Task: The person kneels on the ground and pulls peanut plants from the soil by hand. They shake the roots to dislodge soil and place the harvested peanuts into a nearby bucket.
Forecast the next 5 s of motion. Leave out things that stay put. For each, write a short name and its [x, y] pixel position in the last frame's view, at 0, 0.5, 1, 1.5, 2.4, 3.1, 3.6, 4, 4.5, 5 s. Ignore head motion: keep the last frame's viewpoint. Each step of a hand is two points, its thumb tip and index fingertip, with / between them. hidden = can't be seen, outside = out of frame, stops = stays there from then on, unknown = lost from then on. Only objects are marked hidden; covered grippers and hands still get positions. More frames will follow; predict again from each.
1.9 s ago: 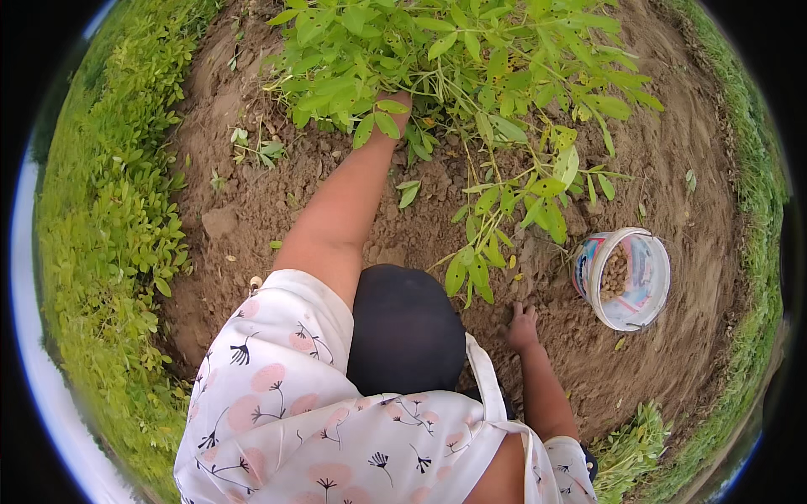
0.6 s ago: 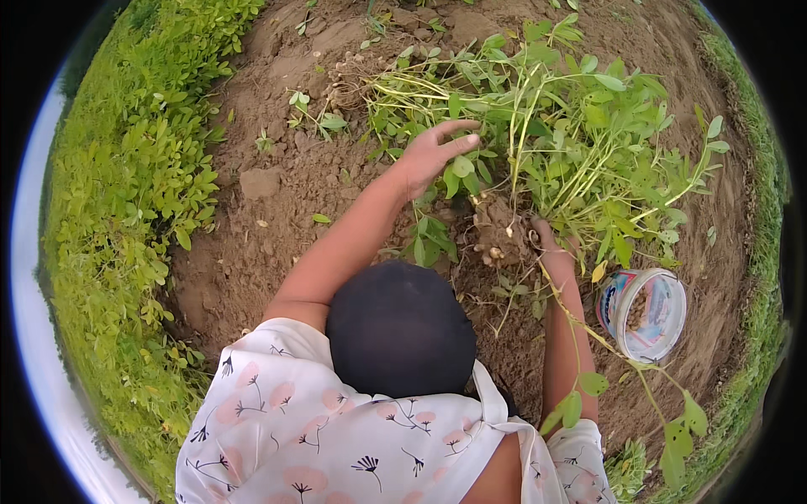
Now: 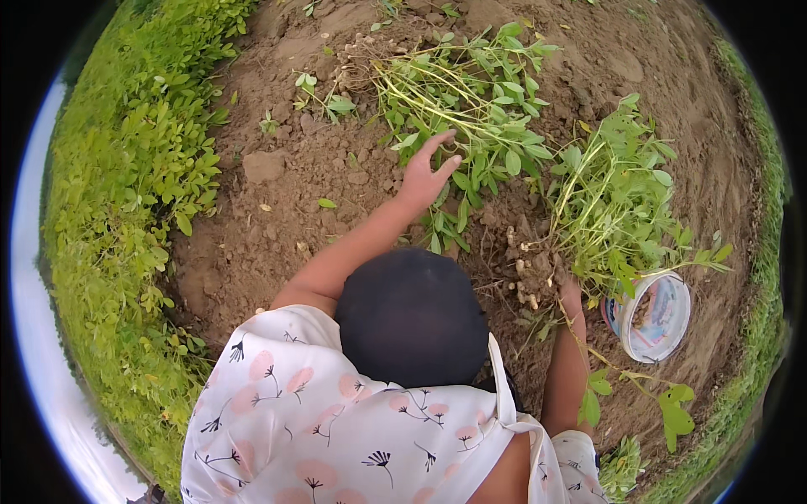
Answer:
bushy peanut plant with soil-caked pods: [595, 220] [598, 229] [595, 217] [605, 224] [597, 225] [576, 219] [582, 221] stops
long-stemmed peanut plant with pods: [448, 107] [448, 107] [448, 107] [448, 107] [448, 107] [448, 107] [448, 107] [448, 107] [419, 95] [430, 142]
left hand: [459, 163]/[453, 134] [431, 193]/[418, 169] [447, 194]/[438, 162] [445, 197]/[438, 168] [444, 197]/[437, 170] [438, 186]/[423, 151] [393, 108]/[389, 58] [397, 103]/[402, 59] [409, 114]/[407, 114] [436, 204]/[421, 167]
right hand: [551, 266]/[561, 261] [553, 303]/[566, 293] [540, 249]/[572, 249] [565, 262]/[578, 255] [565, 283]/[564, 294] [554, 287]/[557, 281] [560, 294]/[557, 294] [562, 296]/[563, 304] [559, 298]/[562, 301] [562, 293]/[561, 295]

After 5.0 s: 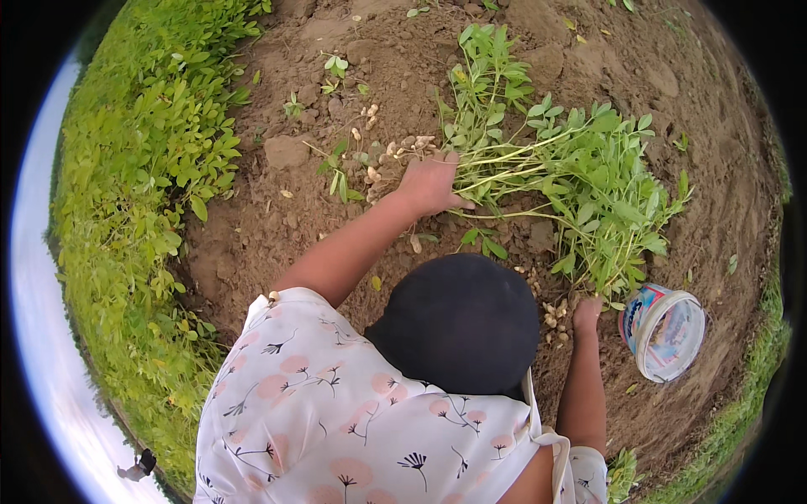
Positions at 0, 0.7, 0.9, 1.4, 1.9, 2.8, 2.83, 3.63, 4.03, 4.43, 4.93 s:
bushy peanut plant with soil-caked pods: [605, 233] [599, 231] [600, 239] [597, 251] [599, 254] [610, 215] [620, 214] [605, 254] [632, 271] [625, 275] [675, 292]
long-stemmed peanut plant with pods: [492, 154] [495, 136] [502, 134] [504, 126] [483, 91] [537, 167] [546, 161] [549, 186] [585, 179] [575, 196] [563, 215]
left hand: [464, 203]/[450, 163] [454, 170]/[450, 140] [460, 160]/[452, 121] [462, 156]/[456, 136] [462, 89]/[465, 93] [482, 171]/[482, 169] [490, 182]/[485, 174] [486, 205]/[476, 182] [489, 188]/[493, 172] [490, 206]/[488, 190] [493, 213]/[484, 192]
right hand: [578, 299]/[577, 301] [552, 275]/[577, 278] [557, 286]/[573, 286] [549, 300]/[566, 301] [548, 303]/[563, 303] [569, 274]/[574, 262] [568, 277]/[572, 268] [541, 283]/[557, 278] [538, 247]/[574, 238] [556, 270]/[593, 258] [562, 266]/[590, 242]

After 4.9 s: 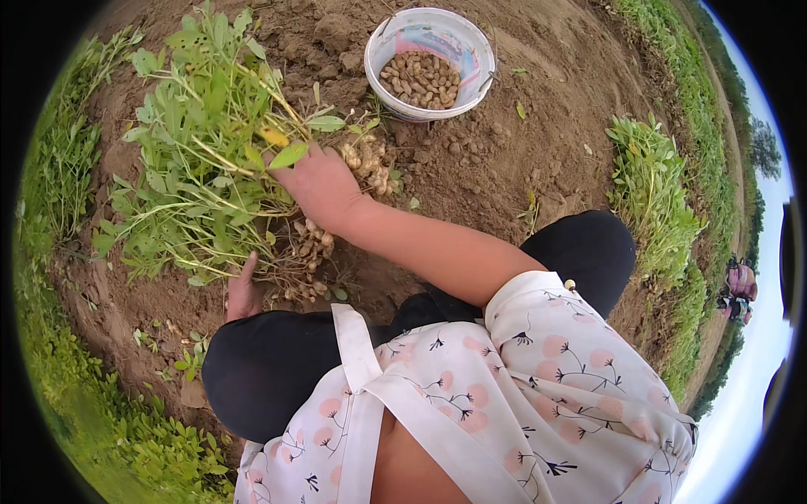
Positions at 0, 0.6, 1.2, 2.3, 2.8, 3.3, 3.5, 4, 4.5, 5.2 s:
bushy peanut plant with soil-caked pods: [252, 120] [286, 168] [293, 151] [250, 137] [564, 11] [597, 125] [575, 98] stops
long-stemmed peanut plant with pods: [208, 233] [202, 211] [236, 167] [209, 208] [501, 5] [612, 146] [585, 117] stops
left hand: [249, 254]/[243, 247] [230, 254]/[225, 243] [255, 224]/[262, 213] [194, 260]/[204, 248] [199, 230]/[206, 217] [246, 238]/[232, 223] [306, 248]/[294, 207] [225, 219]/[202, 213] [188, 310]/[176, 325] [234, 180]/[194, 162]
right hand: [297, 203]/[275, 170] [317, 221]/[311, 194] [275, 261]/[299, 198] [291, 201]/[299, 188] outside [546, 151]/[551, 157] [448, 170]/[460, 165] [396, 208]/[406, 195] [405, 203]/[411, 186] [400, 212]/[406, 196]

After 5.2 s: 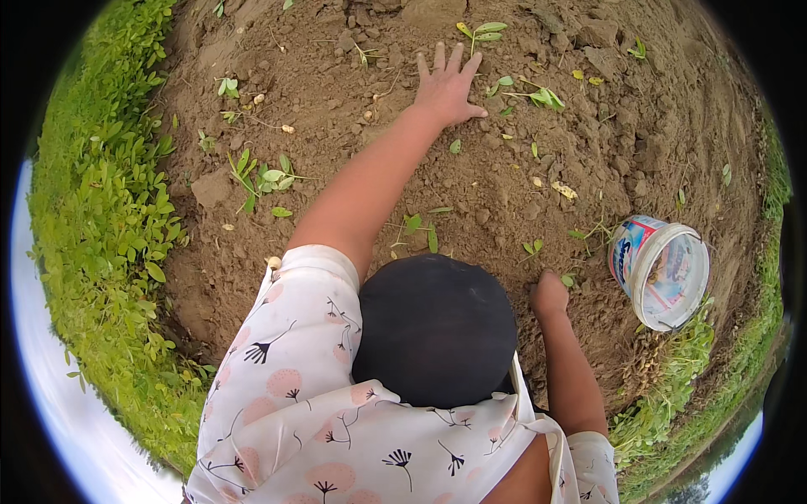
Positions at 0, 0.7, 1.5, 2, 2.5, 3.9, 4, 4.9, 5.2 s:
left hand: [482, 113]/[478, 57] [502, 240]/[516, 212] [429, 112]/[417, 79] [303, 224]/[279, 198] [369, 262]/[363, 239] [534, 259]/[566, 217] [501, 265]/[542, 239] [396, 176]/[416, 139] [464, 271]/[500, 243]
right hand: [526, 287]/[541, 283] [526, 285]/[537, 281] [535, 283]/[541, 279] [537, 282]/[542, 278] [540, 283]/[548, 278] [542, 295]/[549, 290] [540, 295]/[548, 291] [529, 284]/[541, 279] [532, 280]/[542, 274]

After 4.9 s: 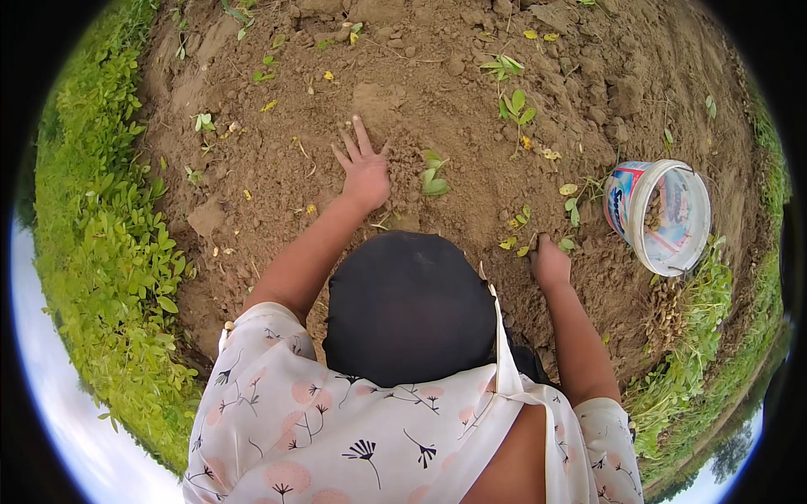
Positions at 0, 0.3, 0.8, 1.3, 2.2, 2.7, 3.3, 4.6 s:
white plastic bucket with colorful label: [658, 215] [658, 215] [658, 215] [658, 215] [658, 215] [658, 215] [664, 204] [738, 92]
left hand: [375, 172]/[386, 132] [458, 251]/[488, 216] [373, 226]/[367, 198] [318, 212]/[313, 205] [323, 140]/[299, 116] [337, 200]/[340, 169] [429, 136]/[427, 99] [333, 127]/[320, 116]
right hand: [530, 254]/[540, 246] [532, 249]/[541, 241] [484, 262]/[485, 216] [513, 267]/[522, 253] [479, 314]/[471, 283] [543, 292]/[546, 275] [676, 251]/[659, 242] [763, 148]/[751, 149]

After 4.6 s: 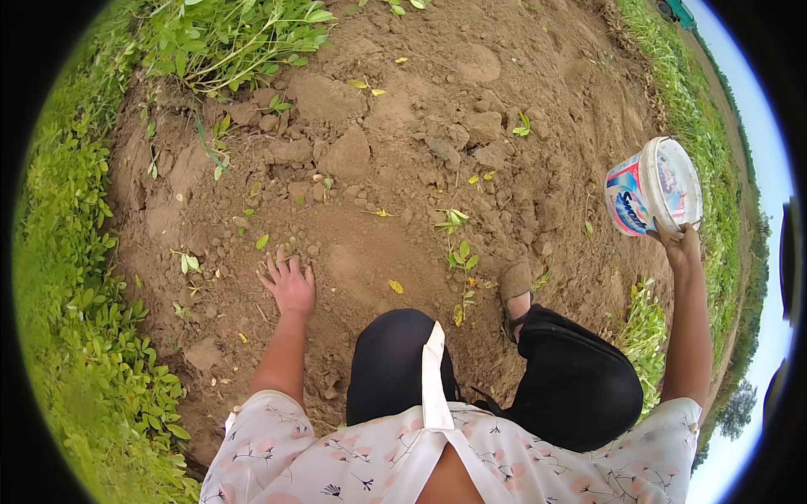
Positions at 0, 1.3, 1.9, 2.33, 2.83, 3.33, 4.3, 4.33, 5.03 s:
white plastic bucket with colorful label: [653, 189] [600, 150] stops
left hand: [309, 269]/[296, 257] [307, 292]/[292, 266] [366, 388]/[348, 375] [269, 376]/[245, 374] [272, 377]/[246, 386] [264, 361]/[243, 362] [267, 369]/[249, 368] [266, 369]/[248, 369] [267, 310]/[255, 298]
right hand: [677, 221]/[666, 221] [487, 207]/[486, 175] [398, 347]/[373, 340] [396, 290]/[377, 281] [405, 314]/[395, 297] [318, 269]/[300, 259] [291, 207]/[286, 199] [309, 193]/[304, 185] [414, 126]/[413, 101]

